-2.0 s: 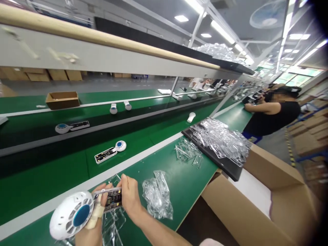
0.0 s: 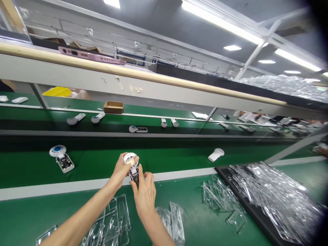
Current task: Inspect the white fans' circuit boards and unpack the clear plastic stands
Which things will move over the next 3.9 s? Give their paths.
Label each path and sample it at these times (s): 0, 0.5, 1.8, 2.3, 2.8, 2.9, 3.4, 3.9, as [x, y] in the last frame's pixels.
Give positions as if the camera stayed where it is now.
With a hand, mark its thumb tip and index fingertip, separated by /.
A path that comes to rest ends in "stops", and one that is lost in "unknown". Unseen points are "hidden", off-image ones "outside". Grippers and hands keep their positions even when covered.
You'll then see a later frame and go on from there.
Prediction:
white handheld fan with blue hub: [133, 169] [140, 170] [187, 215] [147, 213] [138, 159] stops
crumpled clear plastic bags: [172, 223] [172, 223] [172, 223] [172, 223] [167, 238] [167, 237] [189, 234] outside
clear plastic stand: [136, 176] [141, 176] [174, 211] [156, 210] hidden hidden hidden hidden
left hand: [139, 156]/[132, 156] [143, 158]/[135, 155] [179, 221]/[165, 197] unknown
right hand: [135, 182]/[139, 166] [139, 181]/[143, 166] [190, 184]/[178, 196] [175, 188]/[163, 202] [177, 214]/[177, 206] [176, 212]/[176, 207] [195, 211]/[196, 212] [194, 203]/[193, 205]

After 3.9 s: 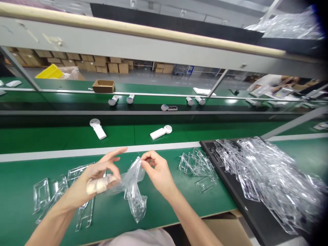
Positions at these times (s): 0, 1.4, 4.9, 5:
white handheld fan with blue hub: [161, 132] [161, 132] [91, 134] [89, 133]
crumpled clear plastic bags: [132, 188] [118, 188] hidden hidden
right hand: [142, 161]/[140, 162] [131, 188]/[126, 180] [97, 138]/[108, 129] [94, 135]/[107, 127]

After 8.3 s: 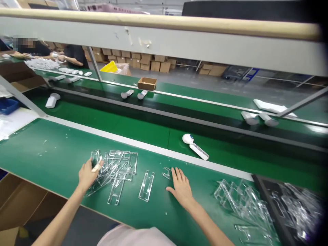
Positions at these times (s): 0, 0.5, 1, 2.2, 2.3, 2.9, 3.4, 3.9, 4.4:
bunch of clear plastic stands: [113, 174] [136, 183] [135, 183] [135, 182] [134, 181] [134, 181] [137, 182] [136, 184] [142, 186]
left hand: [101, 162]/[93, 159] [135, 171]/[127, 161] [124, 157]/[135, 156] [123, 168]/[123, 170] [121, 166]/[122, 166] [126, 164]/[125, 162] [131, 161]/[127, 157] [125, 159]/[128, 154] [141, 189]/[141, 170]
right hand: [170, 183]/[172, 168] [158, 189]/[162, 181] [163, 185]/[165, 175] [148, 213]/[145, 210] [148, 215]/[146, 212] [146, 217]/[144, 218] [149, 202]/[147, 201] [157, 202]/[154, 201] [155, 200]/[152, 197]

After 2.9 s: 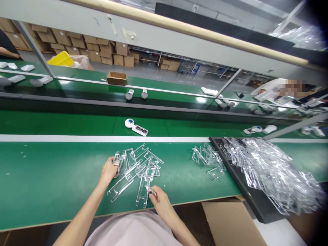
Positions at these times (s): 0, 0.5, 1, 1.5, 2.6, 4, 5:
bunch of clear plastic stands: [132, 172] [135, 171] [136, 172] [141, 172] [140, 169] [136, 179] [116, 198]
left hand: [119, 160]/[117, 159] [123, 155]/[118, 154] [119, 155]/[119, 150] [140, 175]/[136, 160] [136, 175]/[137, 160] [140, 175]/[141, 171] [119, 196]/[121, 191]
right hand: [151, 194]/[150, 195] [151, 181]/[149, 182] [158, 178]/[155, 179] [155, 178]/[152, 177] [155, 179]/[151, 172] [150, 171]/[150, 171] [150, 184]/[145, 183]

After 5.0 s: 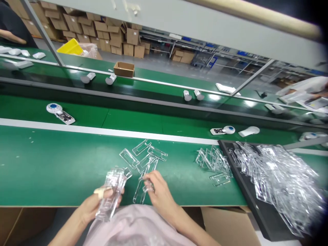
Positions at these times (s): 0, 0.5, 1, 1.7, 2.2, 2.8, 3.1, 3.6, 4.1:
bunch of clear plastic stands: [112, 193] [94, 194] [89, 204] [75, 206] [113, 165] [129, 163] [132, 165] [119, 162] [155, 173]
left hand: [115, 192]/[117, 186] [99, 191]/[103, 181] [94, 200]/[95, 193] [81, 201]/[82, 194] [109, 172]/[115, 159] [121, 161]/[132, 159] [120, 164]/[132, 156] [123, 163]/[125, 157] [157, 168]/[154, 159]
right hand: [147, 184]/[142, 182] [142, 194]/[139, 196] [137, 194]/[137, 194] [116, 193]/[111, 180] [124, 203]/[120, 195] [146, 164]/[147, 162] [145, 163]/[149, 155] [141, 161]/[143, 160] [165, 168]/[162, 163]

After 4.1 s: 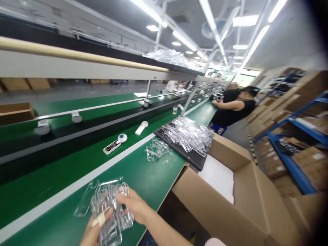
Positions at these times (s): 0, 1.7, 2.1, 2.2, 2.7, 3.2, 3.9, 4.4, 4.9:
white handheld fan with blue hub: [115, 143] [104, 144] [87, 158] [84, 162] [83, 147] [106, 159] [104, 160] [87, 176] [2, 182]
clear plastic stand: [111, 183] [111, 183] [107, 188] [110, 181] [129, 176] [121, 164] [115, 167] [104, 174] hidden
left hand: [112, 204]/[109, 194] [100, 150]/[95, 144] [100, 162]/[97, 151] [101, 164]/[98, 152] [86, 140]/[79, 139] [94, 150]/[92, 152] [109, 156]/[110, 156] [103, 168]/[96, 167] [13, 168]/outside
right hand: [115, 198]/[114, 193] [153, 149]/[149, 151] [115, 186]/[107, 182] [118, 180]/[112, 182] [140, 175]/[125, 179] [127, 167]/[121, 158] [117, 171]/[111, 159] [110, 152]/[106, 168] [107, 224]/[104, 196]

